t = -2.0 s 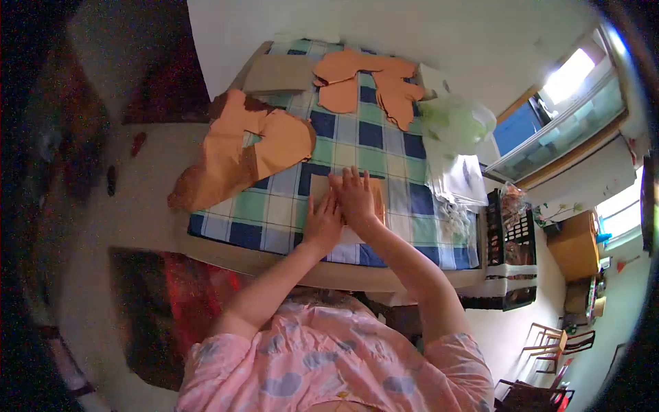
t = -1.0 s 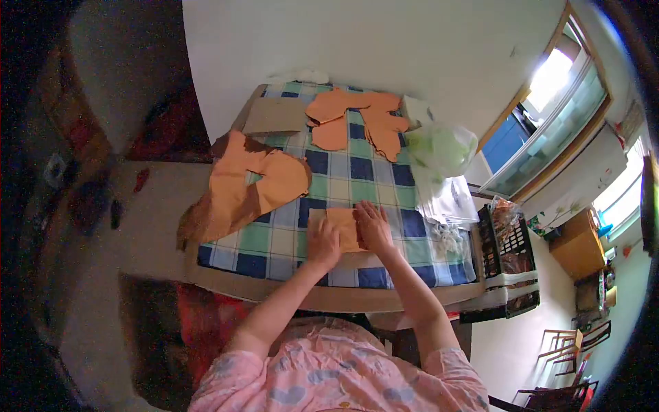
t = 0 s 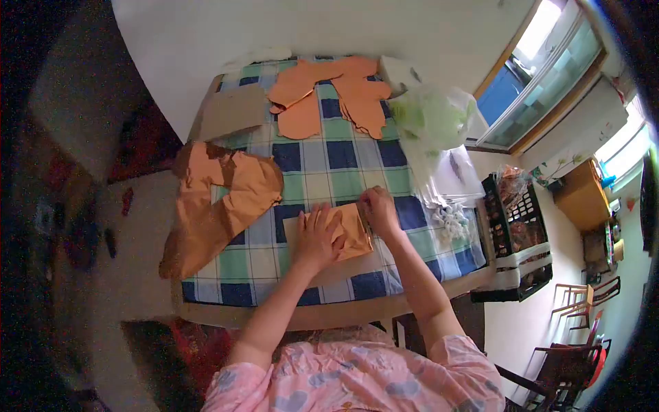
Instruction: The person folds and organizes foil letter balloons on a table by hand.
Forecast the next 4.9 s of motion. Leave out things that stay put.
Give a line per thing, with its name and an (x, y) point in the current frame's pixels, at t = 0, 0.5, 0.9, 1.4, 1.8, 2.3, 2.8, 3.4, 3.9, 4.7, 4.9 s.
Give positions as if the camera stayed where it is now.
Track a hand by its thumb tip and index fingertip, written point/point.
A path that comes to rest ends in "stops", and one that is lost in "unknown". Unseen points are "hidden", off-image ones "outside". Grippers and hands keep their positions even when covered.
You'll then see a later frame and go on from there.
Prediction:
left hand: (342, 238)/(338, 215) (342, 232)/(341, 211) (352, 230)/(353, 209) (357, 232)/(356, 211) (356, 232)/(357, 211) (357, 234)/(357, 212) (357, 233)/(356, 211) (356, 233)/(356, 213) (360, 235)/(357, 213) stops
right hand: (363, 206)/(363, 198) (364, 250)/(357, 234) (388, 252)/(374, 239) (383, 250)/(370, 240) (385, 250)/(374, 244) (383, 252)/(374, 245) (376, 249)/(371, 242) (362, 237)/(363, 244) (367, 238)/(365, 243) (368, 241)/(370, 239) (368, 241)/(371, 239)

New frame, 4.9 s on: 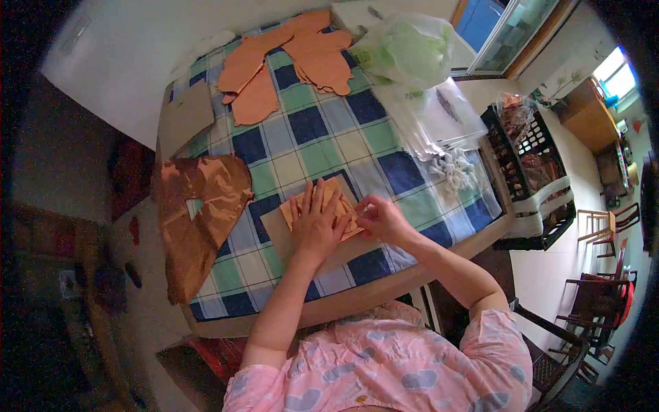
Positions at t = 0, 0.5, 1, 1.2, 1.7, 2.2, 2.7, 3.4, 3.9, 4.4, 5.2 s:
left hand: (347, 214)/(337, 189) (340, 212)/(337, 194) (349, 216)/(341, 195) (348, 217)/(339, 194) (352, 221)/(341, 195) (353, 221)/(341, 195) (354, 223)/(341, 195) (353, 222)/(336, 187) (346, 217)/(337, 189) (348, 218)/(344, 200) (348, 220)/(344, 205)
right hand: (355, 219)/(360, 215) (377, 222)/(363, 217) (375, 227)/(368, 221) (377, 227)/(367, 219) (381, 224)/(366, 222) (363, 224)/(367, 224) (384, 245)/(365, 226) (376, 224)/(356, 205) stops

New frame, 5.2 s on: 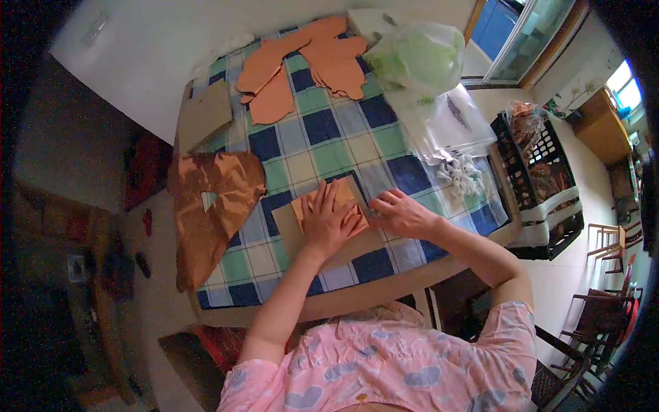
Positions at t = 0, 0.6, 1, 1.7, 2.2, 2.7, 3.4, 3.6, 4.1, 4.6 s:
clear plastic packaging bag: (459, 116) (459, 116) (459, 116) (459, 116) (459, 116) (459, 116) (459, 116) (459, 116) (458, 120) (416, 137)
left hand: (355, 218)/(352, 204) (360, 225)/(352, 200) (361, 225)/(355, 199) (364, 227)/(337, 184) (360, 222)/(338, 186) (354, 217)/(337, 183) (350, 213)/(337, 186) (351, 213)/(336, 185) (361, 222)/(338, 184) (358, 223)/(333, 184)
right hand: (385, 225)/(371, 220) (389, 236)/(368, 228) (389, 245)/(370, 232) (353, 204)/(346, 185) (357, 199)/(354, 175) (359, 199)/(344, 178) (368, 265)/(351, 248) (390, 254)/(376, 235) (445, 132)/(450, 127) (458, 137)/(453, 133)

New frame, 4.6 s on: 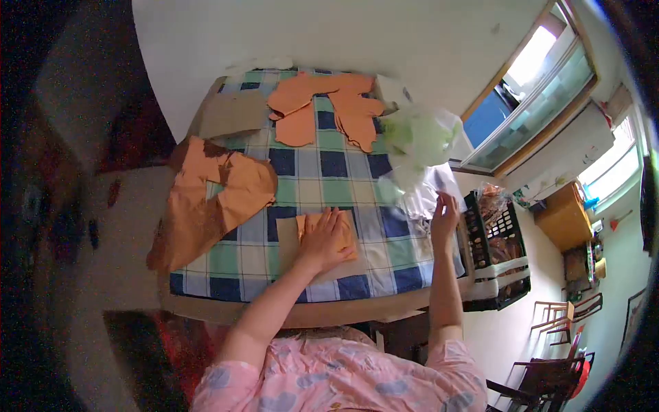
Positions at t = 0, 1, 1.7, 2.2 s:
folded rose-gold foil balloon: (326, 238) (326, 237) (327, 243) (334, 261)
brown cardboard backing card: (318, 246) (321, 246) (408, 234) (349, 257)
clear plastic packaging bag: (410, 193) (329, 172) stops
left hand: (351, 248)/(338, 211) (352, 248)/(338, 212) (351, 259)/(340, 220) (358, 277)/(351, 238)
right hand: (442, 199)/(439, 194) (360, 244)/(366, 243) (434, 250)/(439, 246) (381, 264)/(383, 257)

